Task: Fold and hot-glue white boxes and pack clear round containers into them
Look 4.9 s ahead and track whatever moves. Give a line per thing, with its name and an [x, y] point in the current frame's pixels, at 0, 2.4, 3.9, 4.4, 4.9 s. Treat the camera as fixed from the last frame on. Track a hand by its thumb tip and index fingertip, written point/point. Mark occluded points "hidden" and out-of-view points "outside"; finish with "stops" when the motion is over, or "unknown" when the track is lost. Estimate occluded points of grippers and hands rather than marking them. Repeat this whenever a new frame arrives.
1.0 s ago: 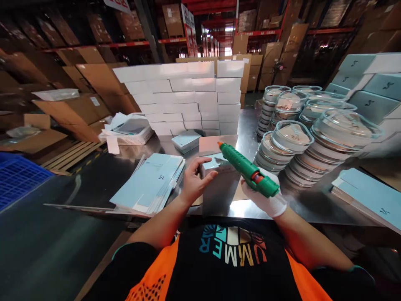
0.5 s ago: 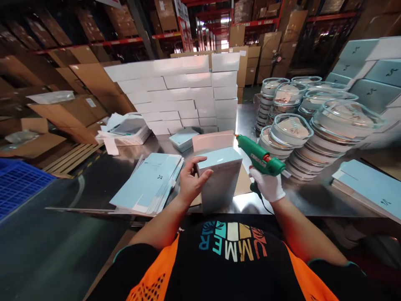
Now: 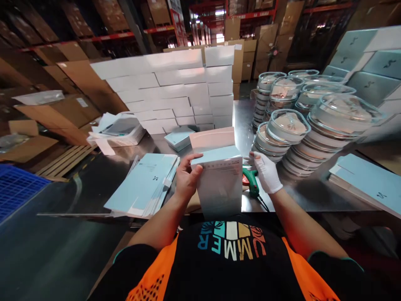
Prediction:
green hot glue gun: [251, 179] [251, 179] [227, 174] [247, 161] [243, 187]
white and pale blue cardboard box: [219, 178] [209, 186] [212, 181] stops
clear round lidded container: [288, 126] [210, 181] hidden hidden hidden
left hand: [200, 165]/[200, 157] [207, 199]/[188, 175] [209, 179]/[202, 170] [205, 178]/[200, 169] [199, 176]/[199, 169]
right hand: [251, 153]/[247, 156] [223, 204]/[218, 168] [227, 186]/[229, 186] [238, 170]/[240, 174] [231, 164]/[231, 159]

